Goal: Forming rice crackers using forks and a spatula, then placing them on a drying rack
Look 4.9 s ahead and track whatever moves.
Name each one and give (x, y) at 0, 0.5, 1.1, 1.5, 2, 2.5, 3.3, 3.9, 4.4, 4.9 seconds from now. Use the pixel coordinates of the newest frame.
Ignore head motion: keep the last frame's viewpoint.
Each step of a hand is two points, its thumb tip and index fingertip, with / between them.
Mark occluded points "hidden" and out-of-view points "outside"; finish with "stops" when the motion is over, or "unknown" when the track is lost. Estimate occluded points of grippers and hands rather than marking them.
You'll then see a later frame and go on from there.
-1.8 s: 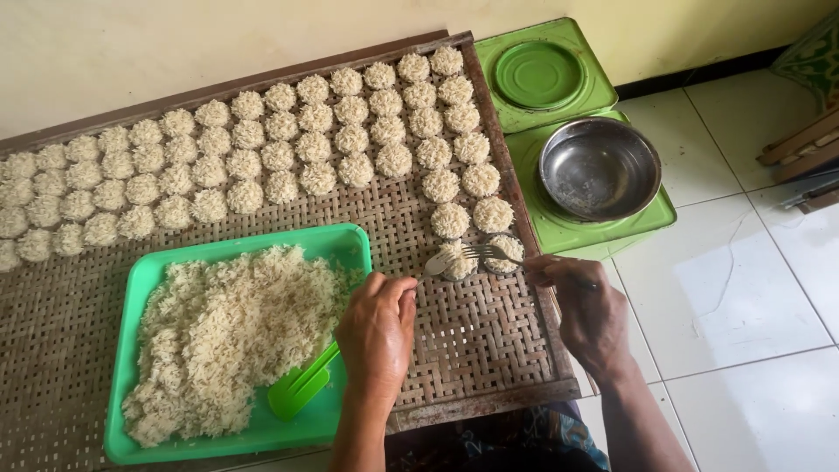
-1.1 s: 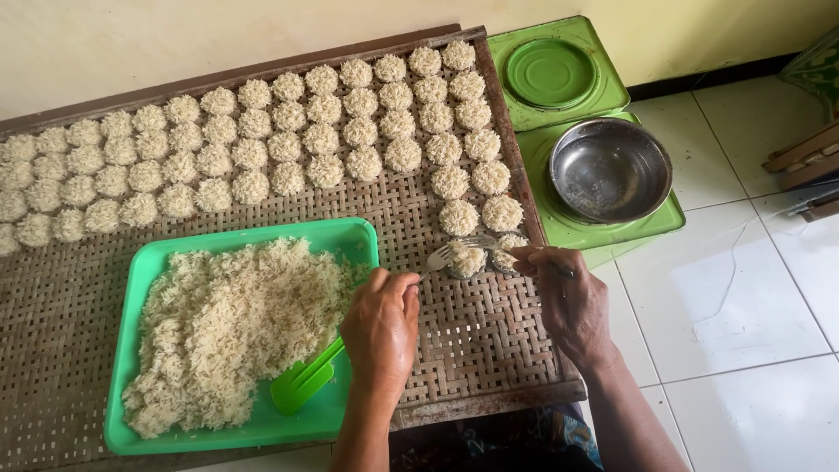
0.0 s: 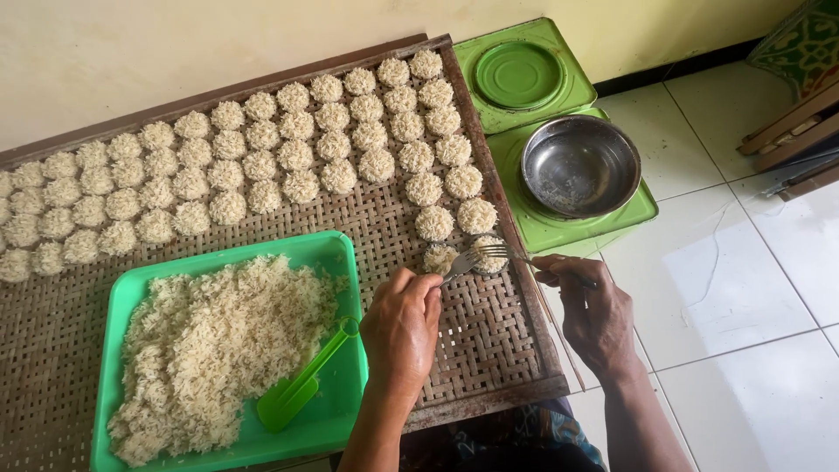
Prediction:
metal fork: (454, 271) (449, 271) (451, 264) (444, 270) (401, 274) (396, 271) (418, 275) (418, 274) (407, 287) (415, 288)
metal fork: (527, 261) (530, 247) (539, 250) (543, 257) (519, 251) (469, 258) (486, 259) (494, 259) (494, 271) (473, 280)
left hand: (434, 295)/(435, 283) (430, 291)/(433, 283) (430, 287)/(433, 277) (421, 291)/(426, 283) (381, 302)/(378, 292) (373, 298)/(378, 290) (398, 300)/(401, 290) (396, 297)/(401, 288) (387, 314)/(387, 301) (395, 314)/(397, 304)
right hand: (561, 269)/(554, 266) (570, 254)/(560, 251) (580, 252)/(571, 250) (584, 261)/(575, 259) (558, 262)/(562, 255) (501, 255)/(491, 255) (520, 256)/(511, 254) (527, 259)/(518, 257) (525, 275)/(526, 268) (504, 279)/(494, 275)

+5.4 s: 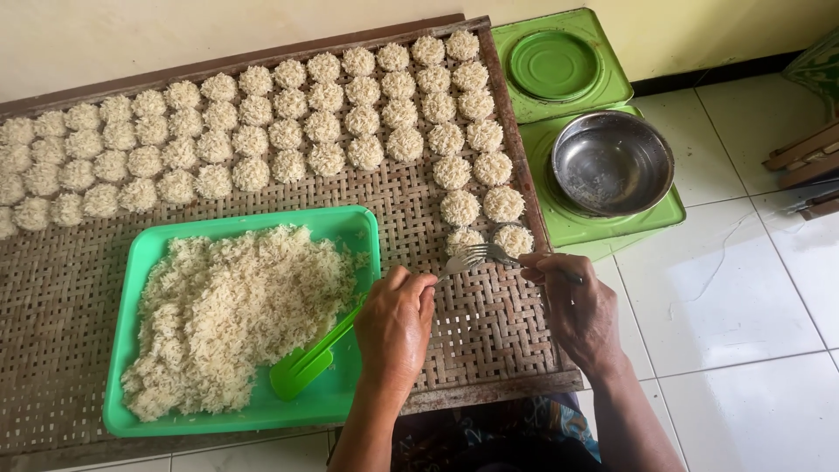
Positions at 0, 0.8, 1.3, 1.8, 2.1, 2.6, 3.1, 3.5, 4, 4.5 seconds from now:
metal fork: (448, 270) (426, 267) (427, 269) (427, 270) (425, 261) (428, 247) (419, 246) (416, 254) (422, 268) (439, 277)
metal fork: (513, 262) (513, 262) (494, 262) (488, 254) (490, 248) (490, 240) (495, 237) (488, 244) (497, 264) (509, 268)
left hand: (426, 294)/(429, 284) (402, 297)/(401, 284) (409, 296)/(410, 285) (407, 298)/(409, 287) (406, 289)/(409, 278) (408, 272)/(412, 264) (399, 273)/(403, 264) (393, 280)/(396, 270) (401, 295)/(405, 284) (417, 299)/(422, 290)
right hand: (551, 265)/(538, 263) (551, 276)/(551, 269) (528, 269)/(515, 265) (516, 256)/(506, 252) (526, 254)/(517, 250) (514, 246)/(505, 240) (526, 246)/(513, 240) (515, 247)/(504, 241) (529, 265)/(515, 261) (546, 271)/(532, 266)

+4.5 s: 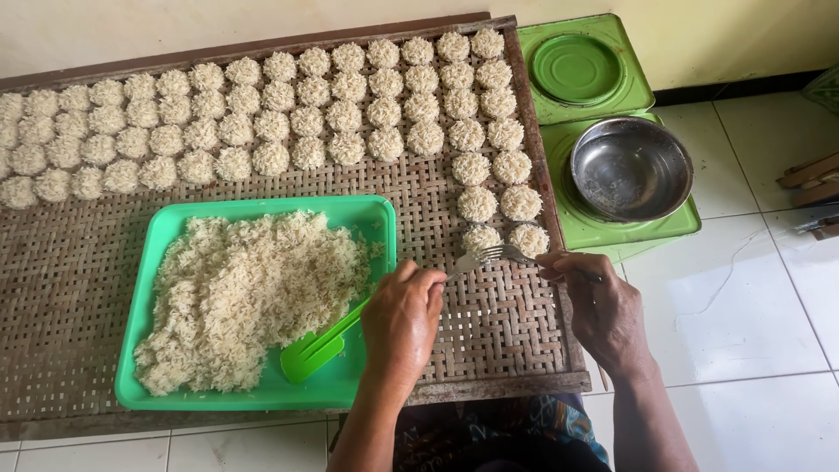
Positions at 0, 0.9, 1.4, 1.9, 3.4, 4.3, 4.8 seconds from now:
metal fork: (456, 269) (447, 253) (447, 262) (449, 249) (458, 242) (452, 269) (444, 268)
metal fork: (530, 262) (541, 240) (521, 253) (530, 240) (532, 240) (531, 263) (535, 265)
left hand: (433, 289)/(438, 281) (426, 280)/(428, 269) (425, 287)/(429, 276) (429, 275)/(431, 266) (437, 265)/(441, 257) (427, 294)/(433, 283) (420, 295)/(424, 284)
right hand: (566, 266)/(553, 261) (575, 246)/(565, 244) (547, 257)/(536, 249) (557, 242)/(547, 241) (560, 244)/(551, 242) (570, 268)/(558, 266) (573, 273)/(561, 269)

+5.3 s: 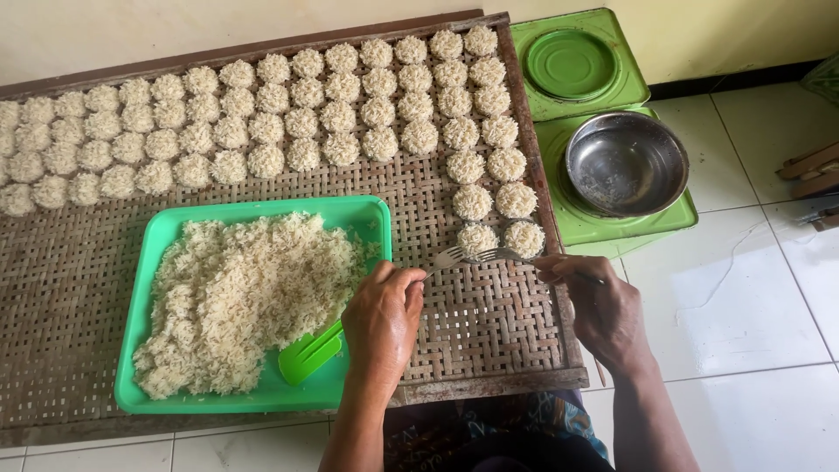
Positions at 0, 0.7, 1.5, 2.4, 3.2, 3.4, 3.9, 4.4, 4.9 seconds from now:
metal fork: (438, 262) (532, 255) (605, 149) (611, 131) (669, 174) (648, 154) (569, 150) (507, 180) (476, 227)
metal fork: (527, 261) (502, 243) (600, 125) (613, 98) (608, 174) (591, 167) (535, 154) (483, 180) (450, 227)
left hand: (414, 291)/(418, 280) (501, 277)/(505, 274) (589, 155)/(574, 161) (597, 126)/(578, 140) (641, 168)/(632, 177) (620, 150)/(612, 161) (546, 158)/(529, 170) (482, 189)/(479, 206) (453, 250)/(450, 251)
right hand: (561, 270)/(551, 265) (522, 312)/(515, 304) (636, 157)/(628, 165) (632, 150)/(630, 156) (656, 140)/(652, 144) (668, 147)/(658, 148) (671, 121)/(665, 115) (567, 220)/(564, 204) (518, 255)/(533, 216)

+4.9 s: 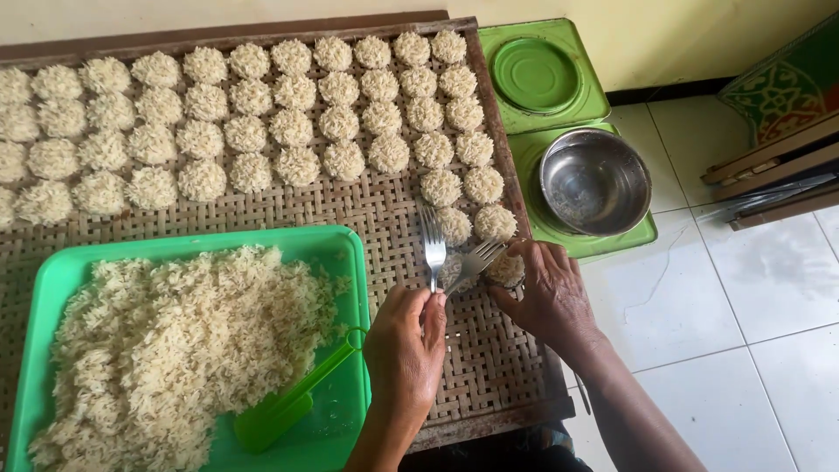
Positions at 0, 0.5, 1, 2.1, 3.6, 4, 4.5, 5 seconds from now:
right hand: (497, 292)/(515, 252) (495, 297)/(513, 247) (501, 292)/(515, 251) (484, 299)/(518, 252) (489, 287)/(504, 256) (484, 284)/(501, 263) (488, 285)/(496, 273) (498, 275)/(500, 276)

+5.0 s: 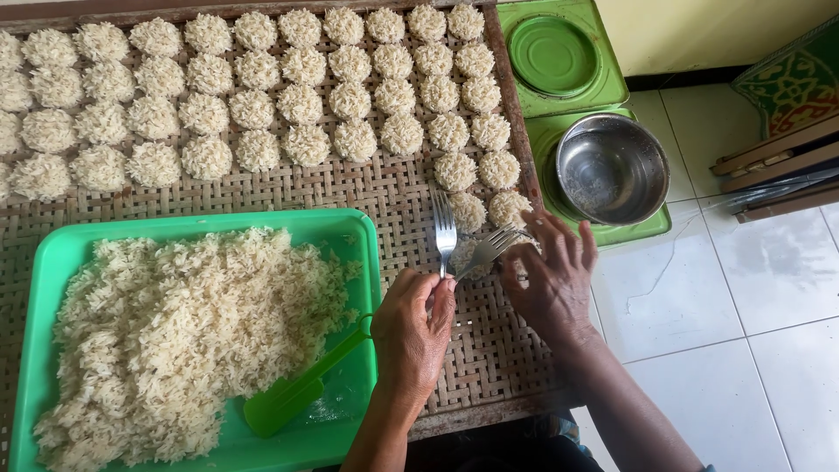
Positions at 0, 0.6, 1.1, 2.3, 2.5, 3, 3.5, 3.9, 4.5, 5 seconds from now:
metal fork: (472, 261) (473, 261) (475, 261) (470, 259) (470, 259) (472, 256) (474, 255) (474, 255) (474, 252) (467, 244)
metal ring mold: (518, 258) (517, 259) (519, 258) (516, 257) (516, 257) (530, 257) (534, 307) (525, 296) (529, 296) hidden
right hand: (511, 259)/(514, 260) (504, 265)/(521, 237) (511, 281)/(529, 239) (507, 283)/(527, 240) (510, 280)/(527, 238) (524, 277)/(550, 234) (514, 327)/(542, 293) (515, 321)/(544, 286) (523, 321)/(551, 283) (469, 288)/(487, 245)

